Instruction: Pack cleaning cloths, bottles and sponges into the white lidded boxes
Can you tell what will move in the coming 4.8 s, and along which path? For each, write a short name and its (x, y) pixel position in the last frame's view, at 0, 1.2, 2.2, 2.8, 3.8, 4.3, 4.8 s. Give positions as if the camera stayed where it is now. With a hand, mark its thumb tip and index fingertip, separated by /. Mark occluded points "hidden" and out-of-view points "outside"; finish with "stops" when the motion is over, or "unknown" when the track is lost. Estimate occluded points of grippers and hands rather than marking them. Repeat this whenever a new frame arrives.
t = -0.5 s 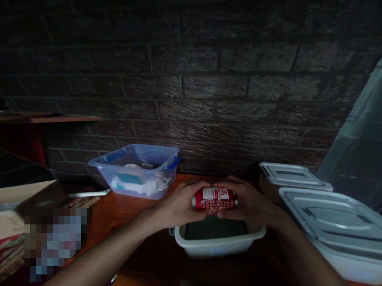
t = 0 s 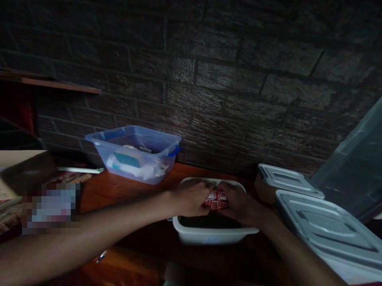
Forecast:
yellow and green sponge: hidden hidden hidden hidden hidden (170, 116) (232, 142)
right hand: (219, 210)/(217, 194) (223, 202)/(222, 197) (223, 207)/(226, 199) (194, 167)/(195, 164) unknown

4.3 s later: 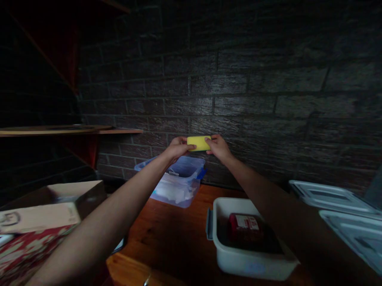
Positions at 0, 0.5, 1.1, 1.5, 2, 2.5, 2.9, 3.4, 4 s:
yellow and green sponge: (199, 143) (259, 161) (260, 165) (262, 165) (261, 163) (260, 162) (260, 162) (260, 165) (255, 161)
left hand: (200, 147)/(193, 142) (264, 161)/(255, 153) (241, 151)/(248, 147) (239, 153)/(246, 147) (241, 151)/(245, 146) (238, 150)/(244, 146) (237, 152)/(244, 146) (239, 153)/(244, 148) (240, 152)/(238, 146)
right hand: (205, 139)/(209, 137) (268, 156)/(265, 153) (281, 148)/(264, 150) (287, 152)/(266, 145) (290, 163)/(270, 142) (287, 162)/(271, 141) (287, 162)/(270, 141) (285, 160)/(268, 142) (288, 156)/(271, 139)

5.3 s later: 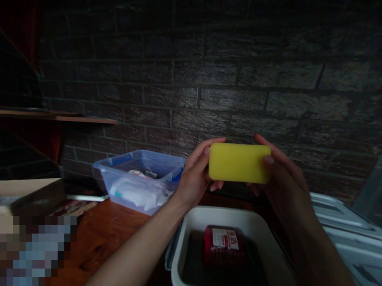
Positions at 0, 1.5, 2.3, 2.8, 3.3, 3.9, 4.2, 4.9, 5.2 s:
yellow and green sponge: (239, 163) (237, 163) (235, 162) (233, 162) (236, 162) (236, 152) (239, 155) (242, 156) (244, 157)
left hand: (213, 149)/(223, 141) (214, 149)/(220, 141) (212, 148)/(218, 140) (213, 149)/(218, 140) (211, 148)/(218, 140) (221, 160)/(216, 142) (225, 165)/(223, 147) (228, 172)/(227, 148) (228, 169)/(228, 148)
right hand: (263, 156)/(255, 138) (278, 153)/(259, 137) (278, 153)/(256, 139) (275, 154)/(257, 138) (264, 155)/(256, 139) (257, 160)/(255, 142) (257, 160)/(258, 144) (261, 161)/(262, 145) (263, 160)/(263, 145)

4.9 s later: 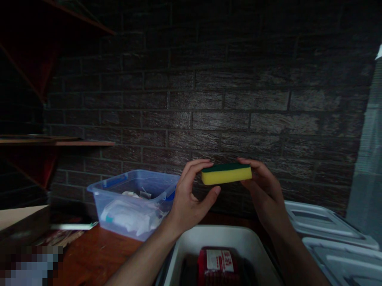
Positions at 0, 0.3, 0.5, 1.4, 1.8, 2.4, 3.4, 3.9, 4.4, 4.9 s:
yellow and green sponge: (226, 173) (228, 174) (231, 174) (224, 170) (223, 173) (221, 177) (220, 174) (221, 172) (219, 176) (216, 182)
left hand: (216, 188)/(213, 167) (216, 186)/(213, 167) (217, 187)/(216, 169) (212, 181)/(208, 159) (213, 181)/(215, 165) (212, 185)/(219, 171) (207, 179)/(211, 168) (215, 183)/(211, 161) (209, 182)/(214, 170) (220, 188)/(217, 176)
right hand: (243, 176)/(242, 163) (244, 176)/(243, 162) (247, 175)/(246, 162) (243, 177)/(243, 160) (240, 179)/(239, 162) (230, 189)/(232, 162) (232, 185)/(228, 167) (237, 180)/(235, 164) (232, 183)/(232, 163) (223, 194)/(223, 173)

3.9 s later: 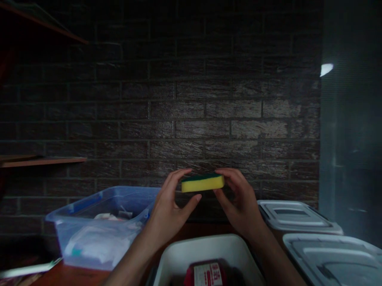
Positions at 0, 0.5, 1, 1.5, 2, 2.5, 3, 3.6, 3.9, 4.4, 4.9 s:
yellow and green sponge: (203, 183) (201, 186) (199, 193) (199, 186) (204, 185) (206, 189) (206, 198) (205, 197) (202, 229) (208, 270) outside
left hand: (198, 194)/(192, 172) (192, 193)/(197, 180) (203, 198)/(200, 187) (202, 193)/(196, 181) (206, 203)/(192, 168) (205, 202)/(196, 178) (191, 186)/(194, 185) (192, 190)/(193, 183) (189, 212)/(193, 210) outside/(209, 255) outside/(209, 285)
right hand: (219, 189)/(216, 173) (215, 193)/(212, 172) (206, 205)/(204, 184) (219, 189)/(217, 170) (211, 197)/(220, 167) (207, 200)/(217, 167) (221, 180)/(210, 185) (219, 190)/(218, 174) (220, 255)/(213, 206) outside/(215, 246) outside/(222, 277)

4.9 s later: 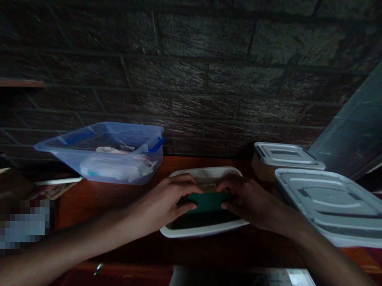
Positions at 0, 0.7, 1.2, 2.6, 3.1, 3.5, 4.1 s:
yellow and green sponge: (208, 204) (208, 216) hidden hidden hidden hidden hidden
grey-white box lid with handle: (331, 199) (331, 199) (331, 199) (331, 199) (353, 206) (351, 201) (375, 203)
left hand: (196, 204)/(207, 198) (190, 214)/(198, 213) (192, 212)/(198, 208) (242, 201)/(238, 206) (294, 206)/(309, 200) (299, 212)/(302, 205) (309, 198)/(308, 204)
right hand: (227, 205)/(218, 194) (225, 204)/(220, 206) (226, 207)/(218, 205) (256, 209)/(250, 210) (362, 201)/(351, 188) outside/(374, 189) outside

